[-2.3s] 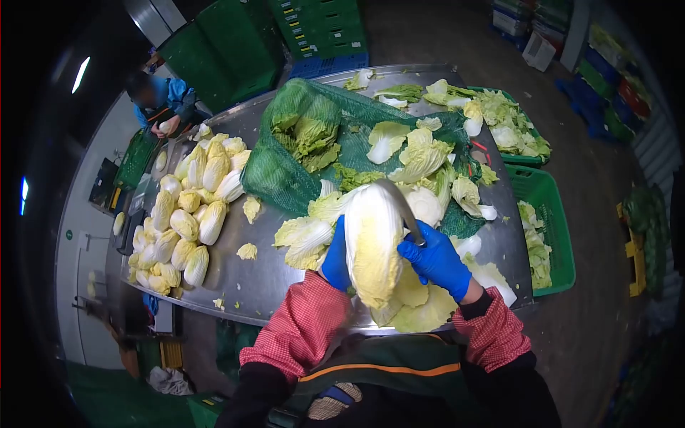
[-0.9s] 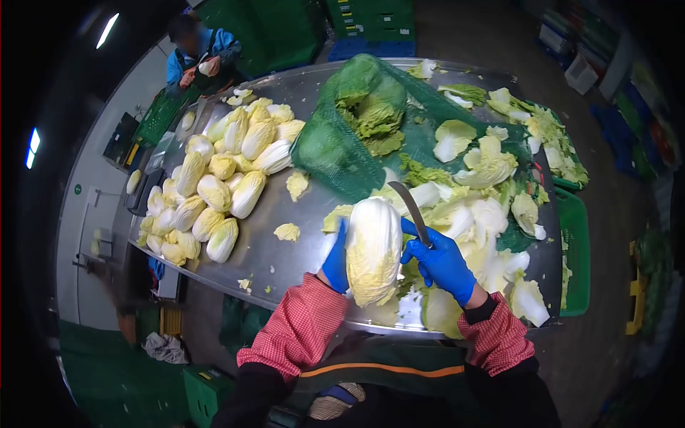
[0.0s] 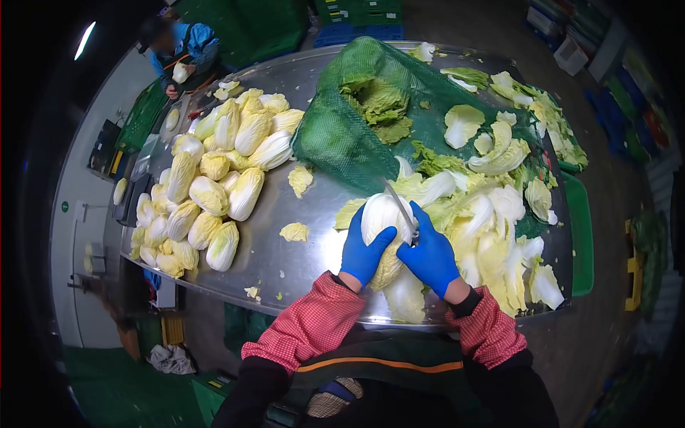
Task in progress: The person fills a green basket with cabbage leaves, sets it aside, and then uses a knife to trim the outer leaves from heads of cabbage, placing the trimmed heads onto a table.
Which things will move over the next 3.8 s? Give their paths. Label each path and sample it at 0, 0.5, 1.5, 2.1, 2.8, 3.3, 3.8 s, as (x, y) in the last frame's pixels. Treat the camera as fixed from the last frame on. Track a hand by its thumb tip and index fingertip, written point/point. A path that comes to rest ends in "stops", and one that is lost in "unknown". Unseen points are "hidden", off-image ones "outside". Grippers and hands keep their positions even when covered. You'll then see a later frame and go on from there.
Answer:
curved knife: (402, 211) (470, 205) (454, 228) (438, 207) (390, 201) (306, 180) (348, 205)
pale napa cabbage head: (385, 238) (415, 256) (413, 240) (380, 243) (343, 247) (244, 199) (152, 183)
left hand: (393, 231)/(368, 206) (415, 239)/(410, 221) (392, 212)/(404, 212) (352, 219)/(378, 216) (318, 224)/(346, 214) (233, 208)/(251, 198) (160, 184)/(143, 192)
right hand: (402, 247)/(416, 204) (469, 240)/(461, 219) (450, 255)/(453, 243) (443, 227)/(445, 216) (388, 227)/(384, 214) (303, 204)/(304, 194) (342, 222)/(347, 230)

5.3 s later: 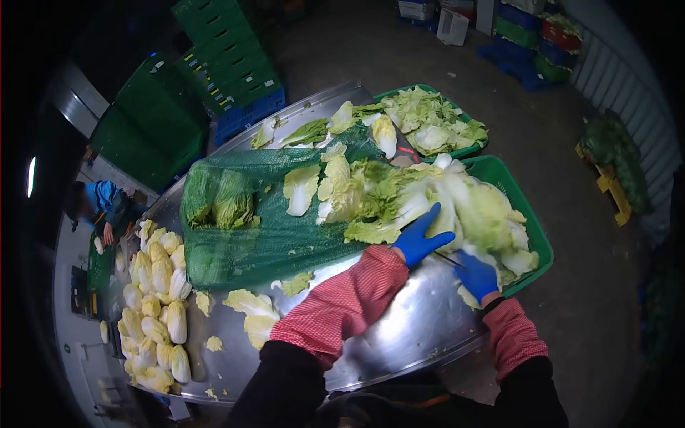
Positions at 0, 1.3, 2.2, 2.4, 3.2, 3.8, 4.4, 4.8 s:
curved knife: (449, 260) (237, 259) (239, 254) (255, 260) (363, 294) (381, 284) (365, 272) (368, 280)
large napa cabbage head: (233, 200) (227, 253) (230, 272) (235, 274) (306, 299) (323, 304) stops
heap of loose cabbage leaves: (462, 214) (490, 225) stops
left hand: (450, 239)/(434, 206) (198, 267)/(203, 259) (203, 273)/(201, 263) (219, 302)/(200, 275) (272, 333)/(261, 312) (317, 314)/(303, 263) (314, 301)/(303, 261) (314, 314)/(302, 269)
right hand: (456, 268)/(461, 255) (230, 265)/(236, 260) (233, 267)/(242, 269) (254, 294)/(253, 286) (349, 304)/(348, 289) (384, 311)/(380, 294) (368, 288)/(371, 285) (371, 286)/(373, 284)

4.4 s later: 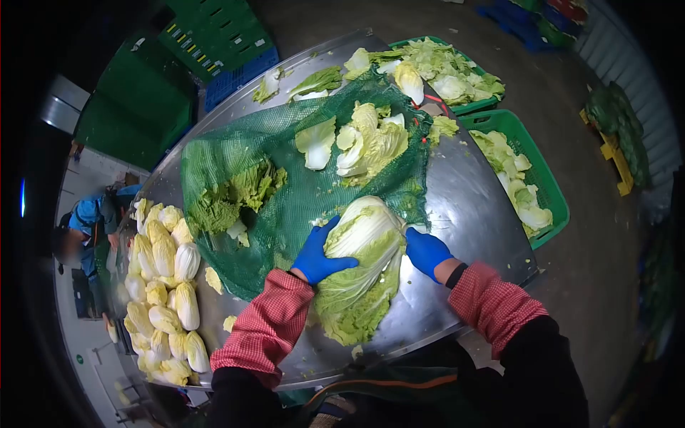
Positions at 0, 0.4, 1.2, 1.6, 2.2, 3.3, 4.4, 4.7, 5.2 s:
curved knife: (405, 227) (406, 235) (427, 247) (435, 240) (443, 250) (415, 185) (417, 258) (412, 247) (424, 247)
large napa cabbage head: (362, 262) (362, 264) (389, 282) (378, 277) (385, 265) (386, 279) (391, 267) (388, 271) (395, 270)
left hand: (356, 264)/(336, 218) (359, 279)/(338, 228) (388, 283)/(371, 247) (346, 242)/(330, 206) (385, 256)/(360, 220) (323, 234)/(317, 206) (391, 289)/(371, 242) (384, 278)/(366, 245) (389, 262)/(370, 239)
right hand: (410, 244)/(411, 240) (411, 242)/(410, 239) (416, 267)/(427, 258) (426, 266)/(433, 254) (432, 272)/(440, 261) (414, 214)/(426, 202) (426, 274)/(427, 274) (425, 263)/(427, 261) (417, 282)/(429, 266)

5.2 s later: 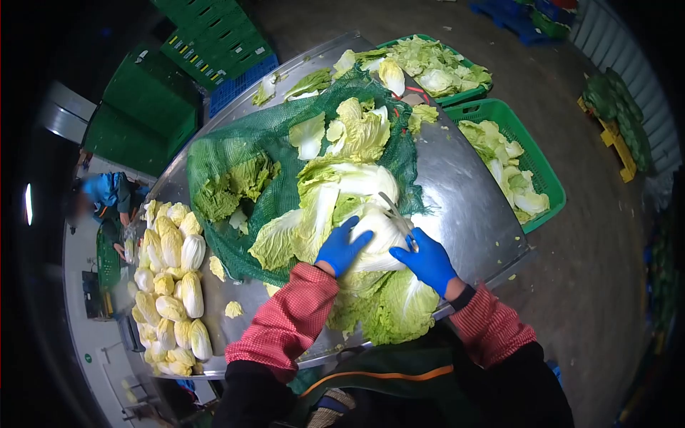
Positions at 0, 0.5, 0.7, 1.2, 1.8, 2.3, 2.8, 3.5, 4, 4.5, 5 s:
curved knife: (399, 218) (404, 233) (394, 214) (397, 243) (387, 246) (384, 239) (385, 241) (332, 227) (402, 211) (341, 215) (336, 227)
large napa cabbage head: (374, 242) (381, 239) (371, 245) (361, 266) (362, 261) (344, 267) (324, 263) (321, 290) (300, 275) (321, 270) (322, 275)
left hand: (369, 237)/(354, 218) (390, 257)/(368, 212) (382, 246)/(356, 209) (372, 283)/(342, 232) (376, 276)/(343, 232) (351, 276)/(328, 236) (321, 268)/(297, 237) (297, 283)/(316, 257) (262, 271)/(295, 245) (287, 251)/(309, 232) (323, 269)/(294, 239)
right hand: (392, 251)/(407, 238) (385, 250)/(403, 240) (399, 261)/(402, 246) (406, 264)/(406, 263) (398, 264)/(400, 262) (397, 260)/(404, 252) (392, 258)/(391, 238) (346, 273)/(341, 230) (402, 265)/(391, 232) (338, 258)/(337, 229) (344, 276)/(346, 230)

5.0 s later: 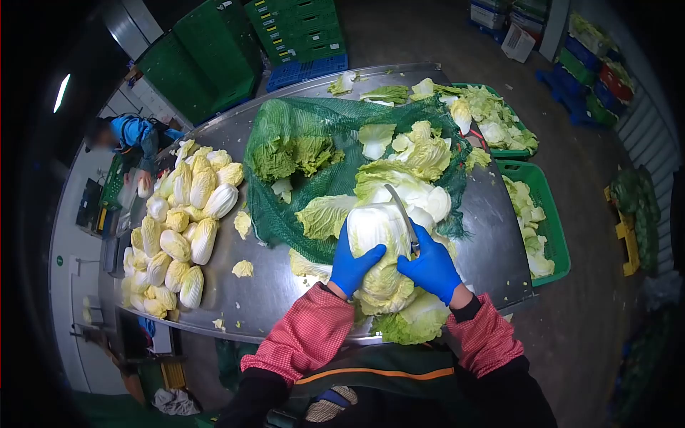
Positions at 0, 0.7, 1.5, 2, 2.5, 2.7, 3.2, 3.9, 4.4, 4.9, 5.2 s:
curved knife: (405, 216) (403, 218) (401, 219) (406, 214) (399, 258) (395, 255) (396, 256) (435, 221) (412, 219) (401, 225) (412, 223)
large napa cabbage head: (380, 253) (374, 244) (374, 259) (380, 254) (378, 270) (375, 268) (373, 271) (355, 265) (377, 270) (377, 265) (379, 264)
left hand: (381, 248)/(356, 216) (354, 228)/(372, 220) (342, 230)/(369, 230) (349, 226)/(375, 228) (387, 288)/(359, 245) (384, 286)/(359, 246) (382, 287)/(356, 247) (330, 247)/(353, 241) (349, 246)/(367, 237) (371, 255)/(362, 231) (362, 250)/(367, 233)
right hand: (398, 259)/(409, 222) (405, 241)/(419, 207) (394, 255)/(400, 229) (398, 253)/(405, 230) (408, 277)/(411, 280) (405, 272)/(408, 272) (410, 269)/(410, 268) (428, 249)/(437, 228) (406, 256)/(414, 229) (397, 266)/(401, 240) (406, 265)/(410, 241)

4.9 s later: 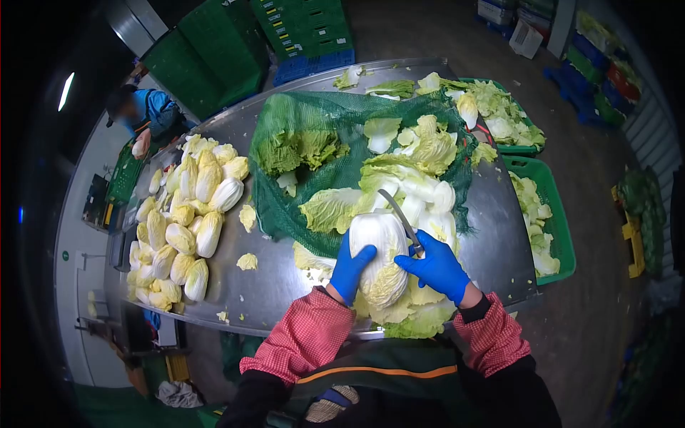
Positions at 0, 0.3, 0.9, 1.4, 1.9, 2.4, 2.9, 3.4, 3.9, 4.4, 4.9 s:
curved knife: (404, 219) (415, 218) (406, 201) (418, 202) (420, 215) (436, 196) (402, 216) (383, 216) (268, 211) (292, 243) (305, 302)
large napa cabbage head: (379, 259) (380, 257) (378, 239) (369, 248) (401, 239) (398, 234) (401, 256) (310, 254) (205, 242) (161, 207) (157, 196)
left hand: (372, 249)/(365, 225) (364, 243)/(370, 227) (340, 209)/(380, 210) (333, 230)/(370, 223) (362, 219)/(387, 217) (353, 218)/(394, 207) (356, 241)/(383, 235) (296, 232)/(337, 226) (236, 235)/(258, 228) (163, 204)/(173, 196) (314, 216)/(304, 187)
right hand: (399, 260)/(404, 235) (408, 260)/(412, 236) (399, 235)/(399, 219) (415, 241)/(416, 217) (408, 246)/(416, 213) (432, 232)/(432, 214) (410, 254)/(406, 226) (381, 246)/(389, 215) (269, 238)/(273, 222) (292, 263)/(295, 251) (313, 316)/(318, 292)

